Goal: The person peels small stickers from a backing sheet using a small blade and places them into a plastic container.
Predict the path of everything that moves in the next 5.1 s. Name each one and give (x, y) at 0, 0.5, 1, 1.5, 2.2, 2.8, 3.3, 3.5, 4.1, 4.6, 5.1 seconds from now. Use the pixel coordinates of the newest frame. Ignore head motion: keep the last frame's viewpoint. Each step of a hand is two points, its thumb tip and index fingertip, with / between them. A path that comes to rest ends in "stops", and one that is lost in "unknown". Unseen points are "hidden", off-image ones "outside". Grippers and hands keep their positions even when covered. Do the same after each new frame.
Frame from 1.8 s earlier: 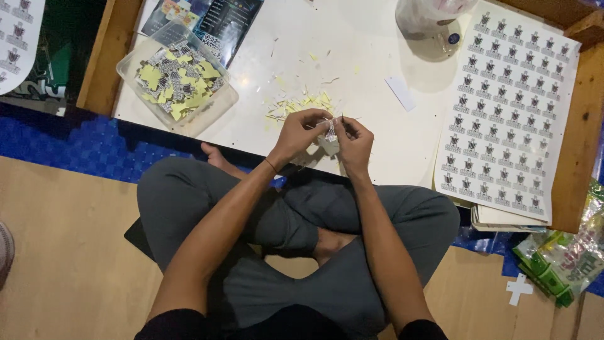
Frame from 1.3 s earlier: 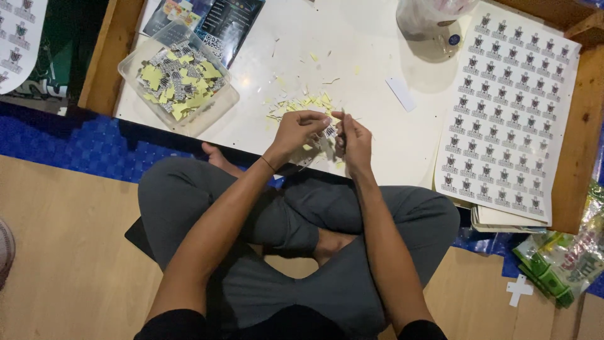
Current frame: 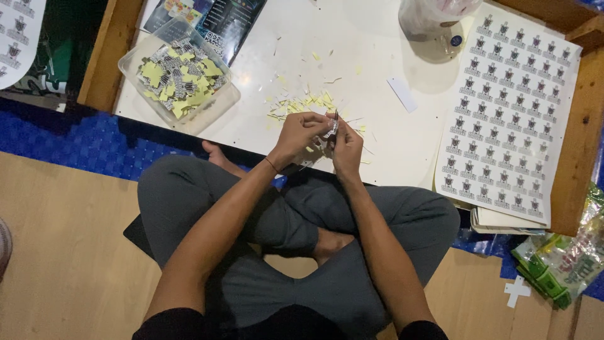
small black-and-white logo sticker: (330, 128) (329, 122) (330, 119) (324, 118) (323, 116) (324, 118) (322, 126) (323, 125) (319, 128) stops
small dark snips: (334, 131) (345, 122) (349, 124) (345, 125) (337, 126) (336, 126) (337, 125) (334, 127) (327, 130) stops
left hand: (332, 124)/(330, 122) (326, 112)/(323, 110) (325, 106)/(323, 106) (333, 121)/(330, 115) (329, 118)/(326, 126) (329, 119)/(328, 124) (329, 118)/(327, 113) (328, 114)/(327, 115) (325, 111)/(323, 108) (326, 115)/(323, 111) (327, 116)/(324, 114)
right hand: (342, 121)/(329, 116) (340, 116)/(336, 117) (340, 117)/(339, 121) (336, 119)/(335, 123) (344, 116)/(338, 137) (340, 117)/(337, 142) (344, 117)/(335, 139) (340, 119)/(328, 132) (333, 120)/(322, 123) stops

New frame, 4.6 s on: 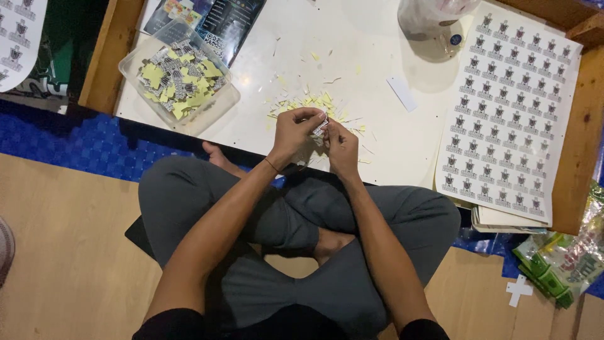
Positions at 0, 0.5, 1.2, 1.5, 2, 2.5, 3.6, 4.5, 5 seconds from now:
small black-and-white logo sticker: (319, 129) (320, 129) (326, 117) (317, 117) (321, 108) (316, 104) (319, 107) (323, 102) (323, 101)
small dark snips: (327, 131) (326, 133) (338, 133) (341, 131) (341, 127) (328, 128) (326, 127) (339, 121) (343, 127)
left hand: (325, 115)/(322, 111) (326, 117)/(323, 114) (325, 120)/(326, 107) (327, 120)/(322, 106) (328, 118)/(325, 127) (321, 112)/(318, 122) (325, 114)/(318, 131) (320, 110)/(322, 111) (321, 111)/(321, 110)
right hand: (332, 120)/(322, 129) (332, 123)/(321, 126) (344, 120)/(335, 112) (327, 121)/(327, 120) (335, 121)/(329, 128) (333, 121)/(326, 136) (332, 121)/(325, 136) (338, 119)/(328, 120) (334, 128)/(326, 123)

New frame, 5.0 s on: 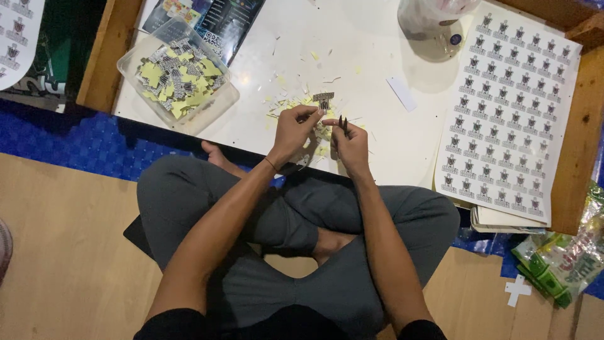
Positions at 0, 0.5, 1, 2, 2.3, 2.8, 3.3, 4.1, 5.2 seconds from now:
small black-and-white logo sticker: (323, 100) (323, 100) (326, 104) (329, 106) (327, 105) (327, 106) (329, 108) (335, 120) (325, 107)
small dark snips: (343, 127) (343, 126) (330, 126) (329, 128) (329, 128) (342, 129) (344, 133) (352, 129) (330, 126)
left hand: (321, 110)/(320, 109) (322, 111)/(321, 110) (325, 113)/(324, 111) (325, 113)/(326, 114) (325, 113)/(326, 115) (325, 114)/(325, 114) (328, 117)/(327, 118) (330, 124)/(330, 124) (326, 112)/(326, 112)
right hand: (333, 127)/(326, 123) (333, 126)/(324, 121) (334, 122)/(321, 119) (333, 121)/(328, 139) (332, 122)/(324, 135) (350, 114)/(332, 120) (329, 125)/(331, 121) (338, 121)/(340, 113) (334, 121)/(323, 130)

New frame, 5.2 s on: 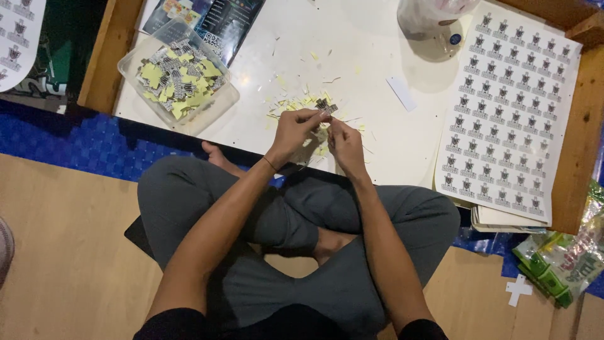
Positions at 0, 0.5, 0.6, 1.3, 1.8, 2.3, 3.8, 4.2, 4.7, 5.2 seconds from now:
right hand: (334, 120)/(323, 130) (334, 120)/(327, 136) (334, 121)/(326, 133) (330, 118)/(328, 141) (332, 120)/(330, 143) (331, 121)/(325, 138) (335, 120)/(328, 141) (334, 121)/(328, 146) stops

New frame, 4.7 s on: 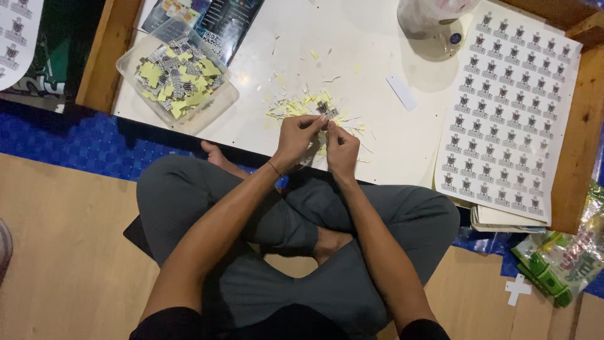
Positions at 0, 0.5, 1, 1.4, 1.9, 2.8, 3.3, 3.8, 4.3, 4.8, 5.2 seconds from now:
small dark snips: (327, 132) (328, 132) (327, 130) (327, 132) (328, 132) (327, 132) (344, 129) (346, 129) (330, 126) stops
right hand: (332, 117)/(325, 145) (334, 120)/(326, 146) (337, 122)/(327, 146) (336, 122)/(328, 145) (334, 121)/(327, 145) (337, 121)/(327, 144) (334, 121)/(336, 118) (336, 118)/(331, 126) (337, 118)/(328, 137) (335, 119)/(326, 131) (335, 120)/(325, 132)

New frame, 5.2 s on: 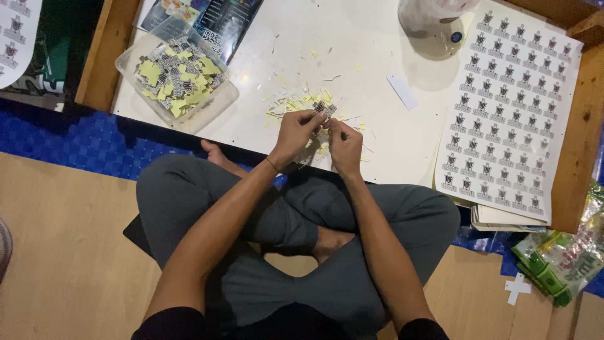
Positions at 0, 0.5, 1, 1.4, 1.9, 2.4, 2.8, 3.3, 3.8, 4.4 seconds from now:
small black-and-white logo sticker: (323, 109) (323, 109) (324, 109) (325, 110) (322, 110) (324, 112) (325, 111) (328, 115) (336, 109) (335, 111)
small dark snips: (328, 127) (329, 126) (330, 127) (331, 127) (327, 130) (327, 133) (328, 130) (347, 125) stops
right hand: (335, 119)/(325, 132) (336, 119)/(325, 130) (331, 120)/(323, 128) (332, 120)/(324, 130) (336, 120)/(326, 140) (335, 122)/(328, 145) (335, 121)/(327, 141) (334, 120)/(338, 119) (331, 119)/(330, 123) (328, 119)/(332, 125)

